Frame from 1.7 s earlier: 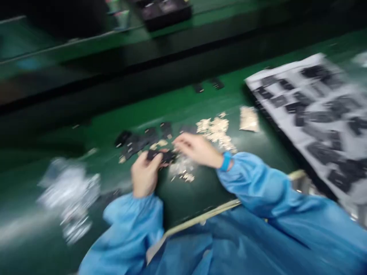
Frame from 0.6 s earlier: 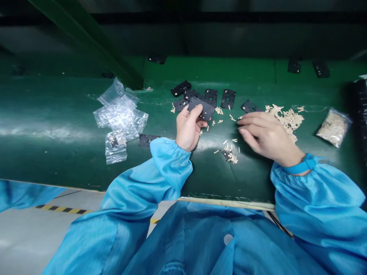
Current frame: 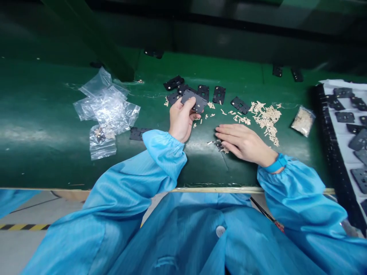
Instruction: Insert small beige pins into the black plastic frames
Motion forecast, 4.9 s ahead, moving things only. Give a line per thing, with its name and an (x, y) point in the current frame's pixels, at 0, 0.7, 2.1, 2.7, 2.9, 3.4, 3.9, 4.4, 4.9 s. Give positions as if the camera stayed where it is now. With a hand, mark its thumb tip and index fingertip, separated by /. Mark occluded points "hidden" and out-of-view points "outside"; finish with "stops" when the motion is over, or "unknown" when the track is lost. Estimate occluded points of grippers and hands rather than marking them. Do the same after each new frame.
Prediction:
black plastic frame: (194, 102) (195, 103) (202, 112) (210, 123) (211, 126) (212, 128) (209, 124) stops
left hand: (198, 96)/(194, 99) (198, 96)/(194, 100) (209, 106)/(203, 109) (217, 129)/(214, 123) (222, 135)/(215, 126) (224, 134)/(216, 130) (219, 131)/(212, 125) (217, 129)/(212, 123) (216, 129)/(211, 123)
right hand: (227, 145)/(217, 138) (235, 150)/(224, 142) (221, 132)/(223, 134) (227, 135)/(227, 126) (227, 135)/(227, 125) (227, 130)/(228, 123) (222, 132)/(223, 132) stops

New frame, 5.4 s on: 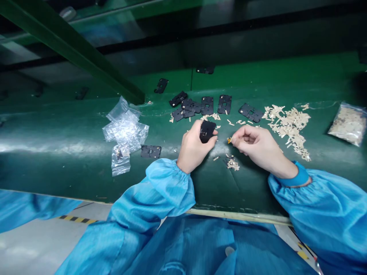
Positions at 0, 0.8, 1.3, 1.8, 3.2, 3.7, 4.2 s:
black plastic frame: (207, 131) (212, 136) (210, 135) (208, 142) (217, 137) stops
small beige pin: (229, 141) (224, 142) (226, 147) (229, 152) (226, 147) stops
left hand: (218, 137)/(212, 131) (224, 144)/(218, 136) (221, 141)/(215, 132) (227, 155)/(218, 134) (219, 137)/(221, 138) stops
right hand: (230, 142)/(234, 143) (230, 146)/(226, 147) (252, 123)/(252, 129) (228, 147)/(233, 158) (226, 151)/(231, 150) stops

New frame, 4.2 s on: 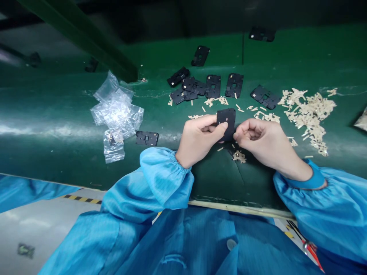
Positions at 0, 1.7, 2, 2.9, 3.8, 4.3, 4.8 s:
left hand: (229, 125)/(229, 126) (226, 120)/(224, 117) (225, 118)/(223, 115) (227, 120)/(227, 122) (229, 121)/(228, 124) (229, 120)/(226, 124) (230, 120)/(227, 128)

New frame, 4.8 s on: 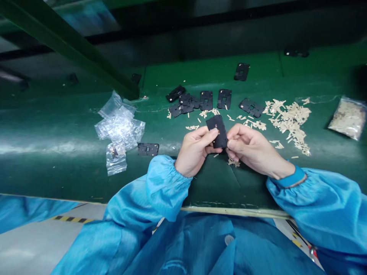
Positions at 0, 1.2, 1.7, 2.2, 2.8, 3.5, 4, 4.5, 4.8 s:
black plastic frame: (217, 132) (210, 128) (230, 127) (249, 127) (232, 129) (271, 72) (261, 56) (270, 69) (270, 69)
black plastic frame: (241, 72) (241, 72) (241, 72) (241, 72) (241, 72) (241, 72) (241, 72) (301, 51) (315, 42)
left hand: (221, 129)/(220, 135) (214, 127)/(214, 130) unknown
right hand: (226, 143)/(229, 141) (220, 138)/(226, 145) unknown

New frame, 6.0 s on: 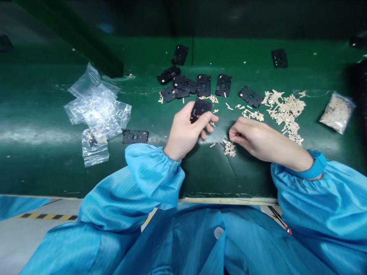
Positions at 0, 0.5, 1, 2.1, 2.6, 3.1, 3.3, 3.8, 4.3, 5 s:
black plastic frame: (201, 111) (226, 145) (228, 136) (225, 128) (235, 117) (226, 112) (224, 110) (224, 111) (221, 111) (218, 107)
left hand: (215, 113)/(210, 111) (223, 148)/(230, 146) (232, 143)/(225, 134) (224, 131)/(220, 136) (240, 108)/(234, 114) (237, 118)/(226, 117) (240, 121)/(225, 117) (233, 123)/(223, 118) (229, 120)/(220, 114) (226, 116)/(217, 110)
right hand: (233, 137)/(235, 142) (234, 136)/(234, 142) (234, 136)/(235, 139) (262, 104)/(265, 109) (255, 104)/(257, 109) (234, 119)/(235, 123) (232, 121)/(232, 123) (231, 124)/(233, 127) (229, 123)/(233, 125) (233, 119)/(236, 121)

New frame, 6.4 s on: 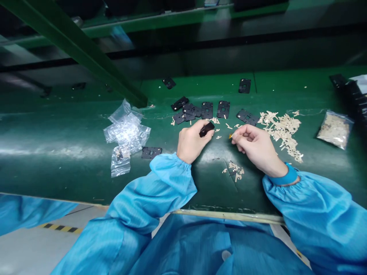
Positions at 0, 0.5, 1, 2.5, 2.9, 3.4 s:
black plastic frame: (207, 128) (205, 127) (214, 133) (211, 133) (213, 135) (212, 132)
small beige pin: (231, 136) (230, 136) (227, 139) (236, 130) (228, 147) (231, 139)
left hand: (211, 131)/(210, 127) (209, 131)/(209, 120) (228, 140)/(223, 134) (224, 141)/(218, 124) (227, 150)/(219, 127) (214, 128)/(216, 130)
right hand: (233, 138)/(234, 138) (234, 140)/(233, 138) (230, 141)/(231, 141) (238, 132)/(237, 133) (229, 147)/(231, 153) (231, 142)/(236, 142)

